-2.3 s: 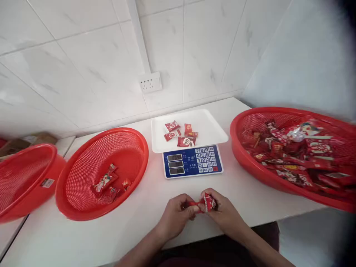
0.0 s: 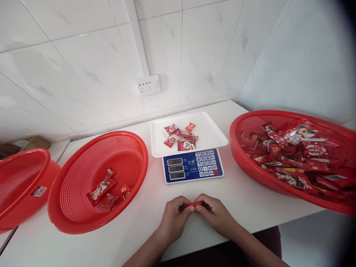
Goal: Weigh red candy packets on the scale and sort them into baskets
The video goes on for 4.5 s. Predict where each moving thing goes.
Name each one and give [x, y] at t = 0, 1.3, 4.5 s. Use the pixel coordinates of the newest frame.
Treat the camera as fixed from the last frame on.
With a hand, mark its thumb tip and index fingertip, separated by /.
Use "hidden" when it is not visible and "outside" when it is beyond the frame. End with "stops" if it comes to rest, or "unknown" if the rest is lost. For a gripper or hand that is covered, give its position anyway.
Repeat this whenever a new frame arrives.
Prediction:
red plastic basket: [99, 181] [82, 173] [14, 181]
left hand: [194, 206]/[193, 212] [116, 171]/[127, 169] unknown

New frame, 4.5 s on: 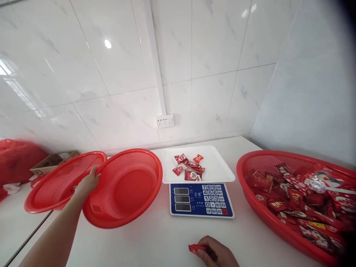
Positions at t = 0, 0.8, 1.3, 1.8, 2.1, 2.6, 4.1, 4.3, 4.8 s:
red and white candy packet: [180, 158] [180, 158] [180, 158] [180, 158] [180, 158] [182, 162] [143, 169] [143, 169] hidden
red and white candy packet: [179, 169] [179, 169] [180, 163] [181, 157] [167, 152] [141, 167] hidden hidden hidden

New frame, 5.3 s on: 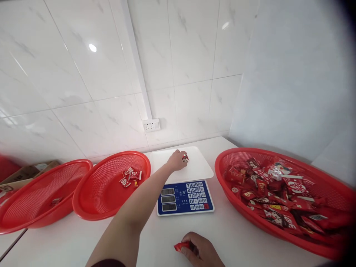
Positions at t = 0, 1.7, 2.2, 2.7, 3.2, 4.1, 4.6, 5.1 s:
red plastic basket: [112, 185] [112, 185] [112, 185] [96, 186] [101, 179] stops
small orange-red candy packet: [181, 246] [181, 249] [181, 247] [182, 240] [177, 167] stops
right hand: [180, 247]/[181, 249] [181, 246]/[181, 252] [180, 246]/[180, 250] [182, 236]/[181, 241] [193, 183]/[190, 167] [244, 187]/[239, 180] [253, 158]/[244, 161] [248, 174]/[244, 170]

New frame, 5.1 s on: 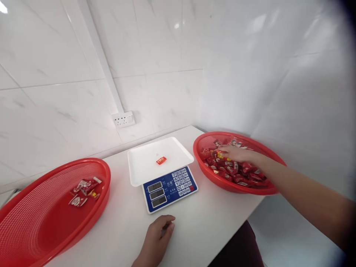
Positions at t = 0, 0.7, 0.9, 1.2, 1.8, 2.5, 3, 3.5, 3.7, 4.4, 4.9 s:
red and yellow snack packet: [221, 155] [161, 164] stops
red and white candy packet: hidden hidden hidden hidden hidden hidden [184, 154] [168, 154] [168, 153] [169, 154] [171, 153]
right hand: [218, 153]/[214, 150] [182, 150]/[180, 140] [201, 152]/[198, 144] [215, 170]/[208, 160] [222, 168]/[214, 161] [210, 145]/[214, 147] [170, 150]/[177, 150] [162, 149]/[160, 142] [165, 146]/[161, 141] [166, 157]/[159, 151] [188, 209]/[186, 211]

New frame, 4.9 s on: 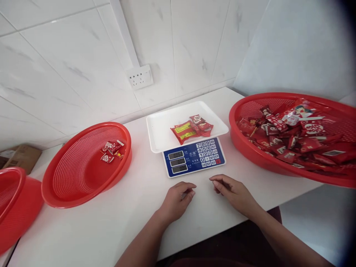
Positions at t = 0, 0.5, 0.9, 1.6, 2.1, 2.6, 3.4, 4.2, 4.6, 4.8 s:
small orange-red candy packet: hidden hidden hidden [172, 117] [180, 123] [215, 198] [216, 192] stops
red candy packet with pale label: [204, 128] [204, 128] [204, 128] [204, 128] [204, 128] [204, 128] [204, 128] [204, 127] [203, 127] [193, 131]
red and white candy packet: [197, 119] [197, 119] [197, 119] [197, 119] [197, 119] [197, 119] [197, 119] [193, 118] [191, 117] [180, 124]
left hand: [192, 192]/[198, 187] [176, 143]/[169, 132] [173, 129]/[168, 120] [169, 114]/[168, 112] [174, 119]/[173, 115] [207, 195]/[214, 192] [207, 138]/[202, 129] [208, 134]/[203, 117] [212, 131]/[205, 124] [202, 134]/[197, 122]
right hand: [213, 181]/[209, 181] [213, 184]/[207, 183] [215, 187]/[209, 186] [217, 188]/[210, 187] [216, 188]/[209, 186] [214, 204]/[202, 184] [214, 193]/[204, 181] stops

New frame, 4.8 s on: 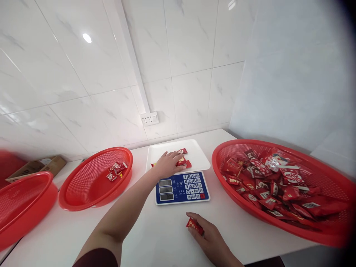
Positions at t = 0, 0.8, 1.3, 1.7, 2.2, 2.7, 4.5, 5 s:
red plastic basket: [96, 178] [96, 178] [96, 178] [96, 178] [96, 178] [96, 178] [89, 164] [70, 175]
small orange-red candy packet: [195, 225] [194, 225] [194, 225] [194, 225] [193, 225] [193, 225] [182, 220] [182, 221]
left hand: [185, 167]/[184, 157] [174, 165]/[173, 159] [189, 167]/[186, 156] [168, 180]/[170, 173] [179, 238]/[184, 236] [177, 236]/[183, 231] [85, 182]/[83, 179] [82, 186]/[70, 192]
right hand: [190, 225]/[186, 214] [189, 225]/[186, 214] [190, 225]/[186, 214] [189, 226]/[186, 214] [188, 225]/[185, 213] [188, 224]/[186, 213] [178, 220]/[174, 211] [178, 220]/[175, 211]

